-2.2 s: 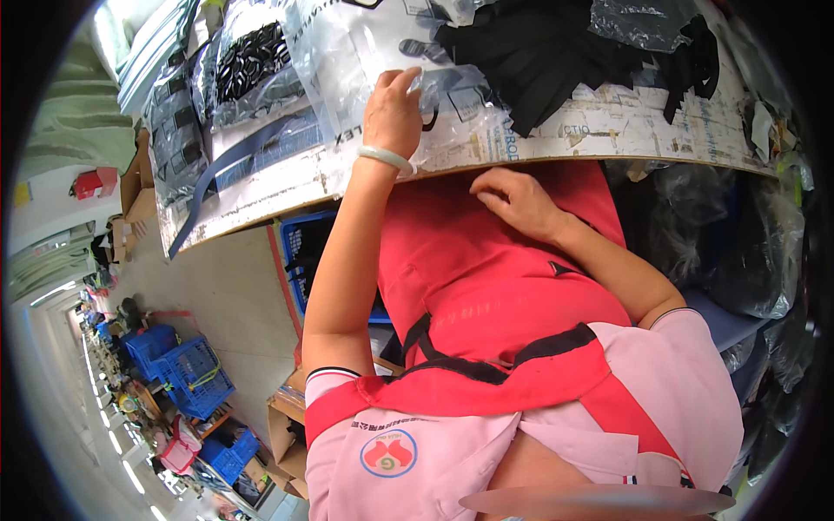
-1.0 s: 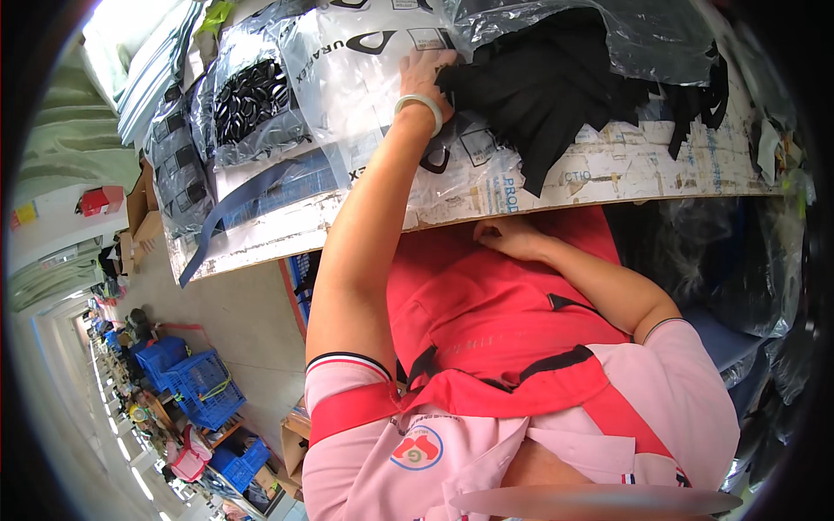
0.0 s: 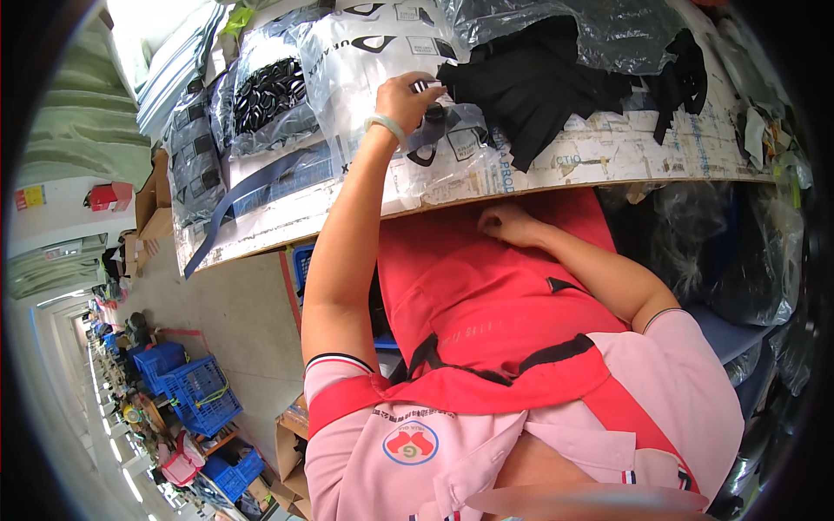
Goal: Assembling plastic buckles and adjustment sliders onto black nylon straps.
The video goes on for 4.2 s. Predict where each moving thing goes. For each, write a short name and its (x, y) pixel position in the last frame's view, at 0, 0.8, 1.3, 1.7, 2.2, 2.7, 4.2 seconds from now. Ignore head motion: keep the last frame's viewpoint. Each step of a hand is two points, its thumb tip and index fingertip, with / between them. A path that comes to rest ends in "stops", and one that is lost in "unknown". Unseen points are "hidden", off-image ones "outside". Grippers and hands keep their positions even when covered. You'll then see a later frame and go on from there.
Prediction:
handful of black plastic buckles: (425, 94) (433, 125) (450, 249) (453, 261) (475, 242) (466, 236) (441, 256)
black nylon strap: hidden hidden hidden hidden hidden (524, 185) (485, 244)
left hand: (442, 92)/(429, 83) (442, 131)/(436, 122) (456, 211)/(469, 213) (439, 223)/(456, 221) (476, 245)/(482, 239) (467, 231)/(473, 234) (467, 234)/(469, 226)
right hand: (484, 233)/(481, 232) (484, 233)/(480, 230) (476, 206)/(475, 208) (468, 277)/(467, 274) (490, 238)/(491, 236) (526, 190)/(515, 178) (487, 239)/(496, 238)

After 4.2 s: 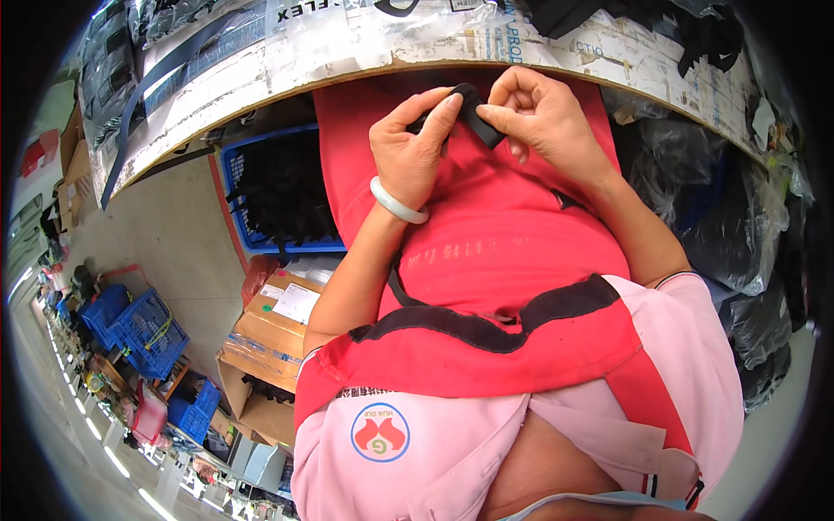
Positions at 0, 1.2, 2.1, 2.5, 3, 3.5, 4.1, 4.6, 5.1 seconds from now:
clear printed plastic bag: (384, 18) outside (52, 330) (59, 330) hidden hidden hidden hidden hidden
handful of black plastic buckles: (422, 125) hidden (124, 339) (294, 155) (407, 145) (414, 150) (456, 130) (443, 118) (427, 106)
black nylon strap: hidden hidden hidden hidden hidden hidden (527, 36) (528, 38) (508, 135)
left hand: (455, 104)/(457, 95) (321, 12)/(314, 20) (111, 348)/(116, 342) (269, 127)/(287, 113) (396, 111)/(426, 116) (413, 111)/(436, 137) (455, 107)/(467, 123) (445, 97)/(456, 111) (448, 101)/(448, 96)
right hand: (484, 112)/(495, 113) (446, 139)/(446, 133) (453, 124)/(456, 123) (424, 122)/(420, 117) (430, 106)/(423, 110) (448, 114)/(432, 107) (550, 38)/(541, 20) (532, 76)/(520, 54) (480, 94)/(478, 108)

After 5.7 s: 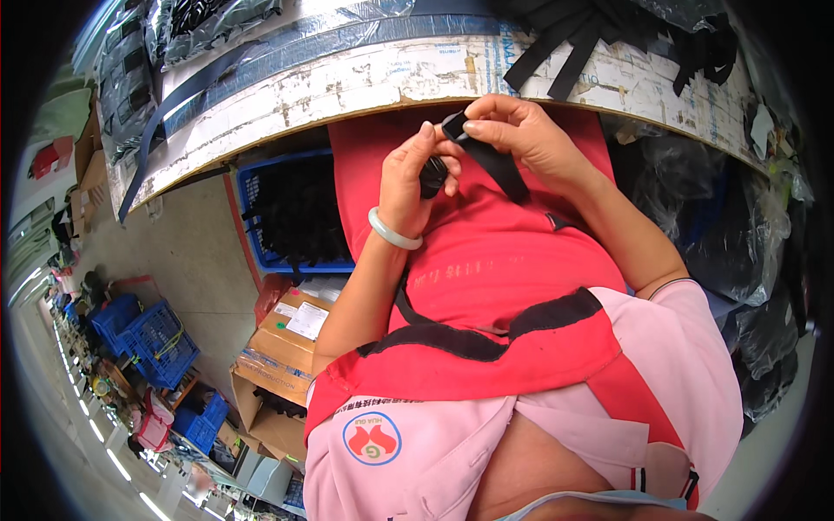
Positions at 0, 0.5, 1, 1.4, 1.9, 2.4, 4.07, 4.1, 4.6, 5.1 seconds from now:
handful of black plastic buckles: (433, 176) (422, 159) (396, 206) (267, 265) (373, 192) (393, 197) (385, 231) (370, 242) (324, 218) (400, 178)
black nylon strap: (495, 163) (475, 150) (449, 169) hidden hidden hidden hidden hidden hidden hidden
black nylon strap: (534, 56) (534, 56) (534, 56) (519, 82) (442, 181) (460, 192) (418, 187) (411, 193) hidden hidden
black nylon strap: (573, 66) (573, 66) (573, 66) (573, 66) (573, 66) (573, 66) (573, 66) (573, 66) (570, 79) (443, 183)
left hand: (428, 129)/(453, 129) (451, 137)/(454, 126) (421, 195)/(432, 189) (257, 248)/(250, 229) (363, 171)/(385, 172) (380, 163)/(402, 166) (390, 211)/(398, 206) (378, 226)/(388, 223) (320, 208)/(315, 184) (412, 178)/(419, 167)
right hand: (473, 123)/(465, 125) (478, 144)/(488, 144) (466, 129)/(465, 137) (531, 93)/(523, 68) (428, 170)/(401, 155) (423, 170)/(423, 176) (436, 152)/(440, 160) (440, 144)/(442, 152) (565, 95)/(557, 81) (427, 157)/(429, 172)

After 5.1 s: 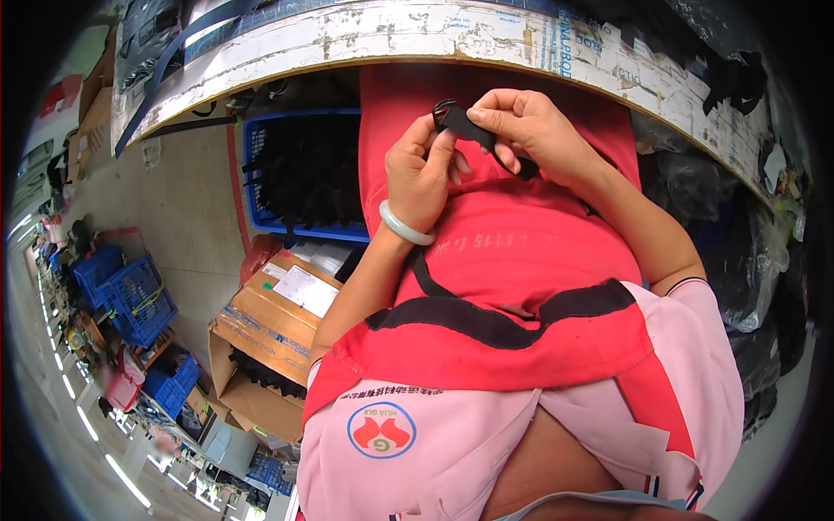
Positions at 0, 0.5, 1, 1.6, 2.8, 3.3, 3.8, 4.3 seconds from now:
handful of black plastic buckles: (439, 130) (440, 144) (439, 156) (426, 140) (405, 127) (455, 142) (442, 130) (449, 134)
black nylon strap: (489, 139) (492, 138) (471, 123) (473, 132) hidden hidden hidden hidden
black nylon strap: hidden hidden hidden hidden (567, 30) (509, 146) (499, 151) (502, 156)
left hand: (452, 131)/(461, 122) (454, 128)/(456, 108) (449, 113)/(463, 112) (452, 122)/(457, 110) (411, 132)/(421, 115) (476, 145)/(479, 143) (434, 123)/(453, 103) (440, 127)/(458, 124)
right hand: (476, 111)/(473, 128) (476, 100)/(472, 113) (490, 120)/(484, 107) (482, 111)/(476, 123) (587, 45)/(581, 31) (487, 132)/(487, 116) (484, 121)/(481, 138) (474, 122)/(471, 131)

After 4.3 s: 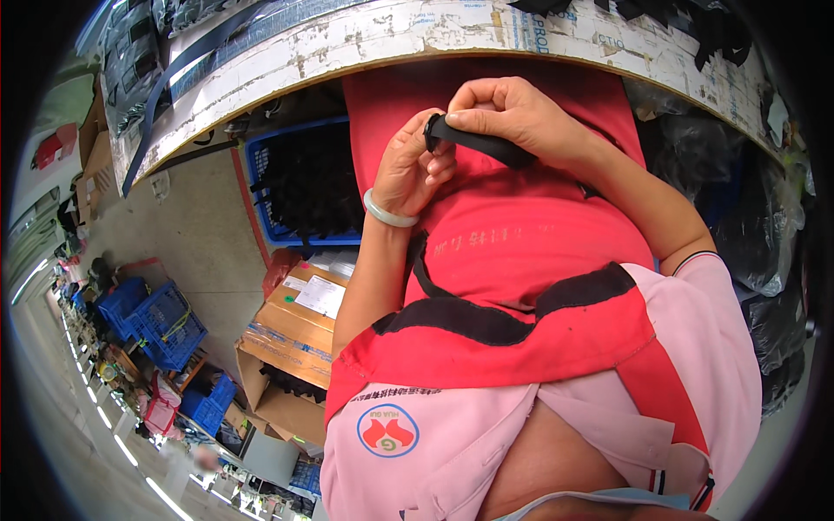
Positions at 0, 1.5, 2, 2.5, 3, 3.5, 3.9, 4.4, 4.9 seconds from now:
plastic bag full of black buckles: (195, 10) (195, 10) (195, 10) (195, 10) outside outside outside (370, 14) (370, 14)
handful of black plastic buckles: (433, 132) (440, 109) (410, 180) hidden hidden hidden hidden hidden hidden
black nylon strap: (489, 146) (462, 129) (402, 149) hidden hidden hidden hidden hidden hidden
left hand: (422, 126)/(440, 120) (435, 121)/(434, 108) (394, 181)/(397, 171) (294, 134)/(283, 118) outside outside outside outside outside
right hand: (452, 117)/(453, 126) (466, 118)/(476, 118) (435, 87)/(440, 100) (413, 20)/(418, 18) (404, 24)/(408, 22) (399, 29)/(405, 28) (442, 123)/(443, 118) (451, 136)/(451, 129) (449, 135)/(451, 129)

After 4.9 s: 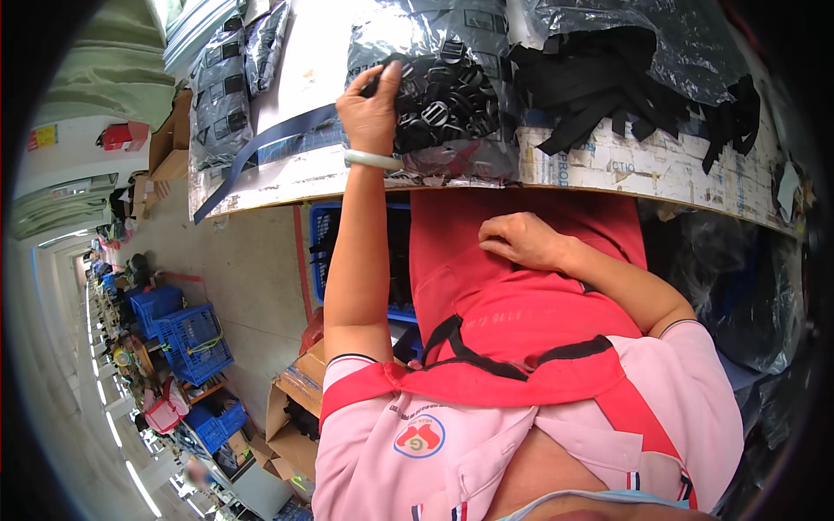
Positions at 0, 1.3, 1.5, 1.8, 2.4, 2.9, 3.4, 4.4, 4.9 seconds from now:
handful of black plastic buckles: (378, 83) (494, 232) (489, 233) (497, 238) (486, 237) (483, 271) (492, 258) (459, 257) (482, 285)
black nylon strap: hidden (560, 139) (552, 182) (541, 249) (545, 244) (530, 244) (498, 277) hidden hidden
left hand: (397, 66)/(394, 71) (490, 206)/(509, 215) (489, 212)/(502, 218) (503, 220)/(514, 216) (505, 221)/(502, 208) (494, 234)/(504, 219) (513, 257)/(518, 249) (462, 218)/(475, 221) (498, 277)/(501, 269)
right hand: (485, 248)/(488, 242) (559, 151)/(556, 136) (560, 187)/(557, 175) (524, 223)/(520, 234) (523, 207)/(517, 220) (515, 213)/(506, 219) (511, 285)/(503, 272) (518, 162)/(517, 150) (533, 170)/(529, 157)

